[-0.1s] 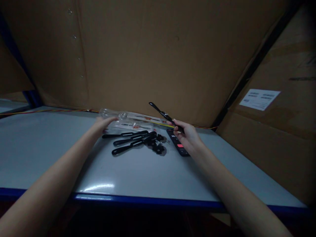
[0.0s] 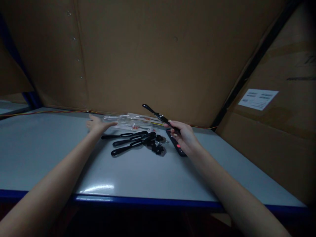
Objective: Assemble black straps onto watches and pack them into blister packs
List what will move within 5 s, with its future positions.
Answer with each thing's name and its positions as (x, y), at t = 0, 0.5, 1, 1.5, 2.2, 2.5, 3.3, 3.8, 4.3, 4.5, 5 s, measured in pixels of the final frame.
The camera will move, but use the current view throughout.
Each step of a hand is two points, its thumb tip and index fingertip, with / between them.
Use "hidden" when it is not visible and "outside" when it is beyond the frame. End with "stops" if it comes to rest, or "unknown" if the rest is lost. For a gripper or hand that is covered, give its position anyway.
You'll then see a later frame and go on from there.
black two-handled spokeshave tool: (162, 118) (147, 120) (147, 138) (146, 133) (147, 135) (146, 135) (142, 128) (143, 126) stops
left hand: (118, 123)/(104, 115) (118, 100)/(140, 115) (146, 147)/(144, 148) (148, 138)/(146, 139) (148, 138)/(145, 142) (146, 138)/(144, 142) (145, 131)/(143, 132) stops
right hand: (169, 122)/(169, 122) (162, 126)/(158, 125) (158, 133)/(158, 123) (150, 138)/(154, 140) (150, 142)/(151, 142) (153, 139)/(149, 140) (152, 135)/(149, 129) (152, 138)/(146, 136) (156, 136)/(151, 133) (154, 137)/(147, 131) (156, 135)/(148, 130)

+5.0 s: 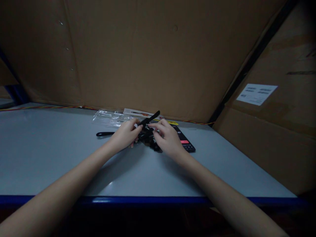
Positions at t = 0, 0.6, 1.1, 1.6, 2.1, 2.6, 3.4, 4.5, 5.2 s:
black two-handled spokeshave tool: (144, 123) (144, 125) (145, 126) (144, 127) (145, 127) (145, 129) (145, 130) (145, 130) (145, 134)
left hand: (145, 127)/(143, 129) (145, 129)/(143, 129) (146, 133)/(146, 133) (146, 132)/(146, 132) (147, 134)/(148, 133) (147, 135)/(147, 135) (147, 136)/(146, 137) (147, 137)/(146, 137) (146, 139)/(145, 140)
right hand: (155, 132)/(147, 127) (156, 133)/(149, 128) (158, 133)/(150, 132) (157, 133)/(150, 133) (152, 134)/(149, 133) (152, 133)/(150, 130) (149, 136)/(150, 134) (153, 137)/(148, 138) (156, 136)/(152, 133)

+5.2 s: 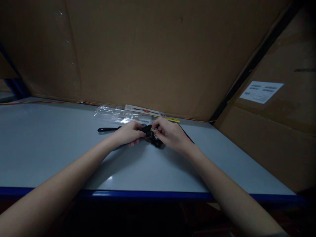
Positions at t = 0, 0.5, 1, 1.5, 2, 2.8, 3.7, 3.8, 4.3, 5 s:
black two-handled spokeshave tool: (146, 130) (145, 119) (142, 118) (132, 118) (129, 121) (133, 122) (150, 129) stops
small black cap plate: (154, 134) (154, 127) (158, 121) (160, 132) stops
left hand: (147, 135)/(146, 135) (147, 125)/(145, 126) (145, 122)/(143, 124) (135, 123)/(138, 120) (137, 128)/(131, 122) (140, 127)/(136, 123) (151, 133)/(152, 129) (154, 137)/(153, 131) (148, 132)/(150, 128) (151, 132)/(148, 126)
right hand: (157, 132)/(154, 129) (157, 130)/(155, 130) (157, 122)/(160, 128) (159, 133)/(162, 137) (158, 130)/(165, 139) (152, 137)/(160, 136) (151, 126)/(156, 116) (152, 125)/(156, 115) (156, 122)/(158, 116) (152, 132)/(156, 135)

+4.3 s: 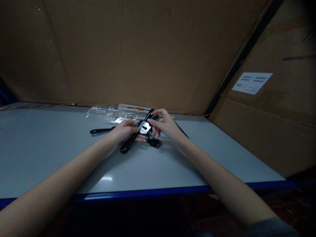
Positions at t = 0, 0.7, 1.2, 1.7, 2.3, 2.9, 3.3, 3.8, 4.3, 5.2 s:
black two-handled spokeshave tool: (142, 126) (143, 127) (139, 127) (143, 129) (134, 126) (134, 124) (134, 125) (138, 127) stops
small black cap plate: (152, 130) (152, 130) (152, 130) (152, 130) (152, 130) (154, 131) (152, 128) (149, 125) (143, 129) (144, 130)
slotted silver blade: (145, 128) (146, 129) (142, 128) (145, 131) (137, 128) (137, 127) (137, 128) (141, 129) hidden hidden
left hand: (142, 131)/(143, 127) (145, 131)/(142, 125) (141, 130)/(143, 127) (148, 131)/(146, 131) (136, 125)/(136, 124) (138, 124)/(137, 124) (138, 126)/(138, 125) (141, 129)/(140, 127) (141, 129)/(141, 128) (144, 135)/(146, 129)
right hand: (148, 121)/(151, 114) (145, 130)/(149, 133) (144, 127)/(148, 120) (140, 135)/(145, 118) (155, 130)/(156, 129) (150, 136)/(151, 133) (149, 130)/(150, 130) (146, 124)/(146, 121) (145, 129)/(141, 129) (141, 129)/(144, 130)

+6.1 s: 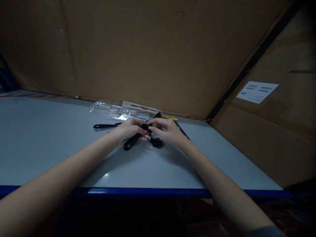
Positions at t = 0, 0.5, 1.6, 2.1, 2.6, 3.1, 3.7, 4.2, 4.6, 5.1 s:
right hand: (150, 128)/(146, 126) (148, 129)/(155, 132) (148, 131)/(152, 130) (147, 128)/(156, 136) (152, 126)/(150, 121) (147, 129)/(151, 129) (149, 129)/(150, 129) (151, 126)/(148, 130) (151, 125)/(152, 132) (151, 125)/(152, 132)

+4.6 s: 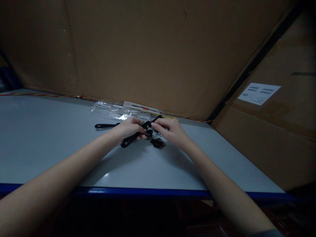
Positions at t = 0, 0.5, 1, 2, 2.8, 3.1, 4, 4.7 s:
right hand: (152, 126)/(153, 132) (152, 125)/(153, 132) (153, 126)/(152, 130) (153, 129)/(147, 125) (151, 138)/(151, 119) (152, 138)/(151, 120) (153, 134)/(151, 123) (152, 136)/(150, 124)

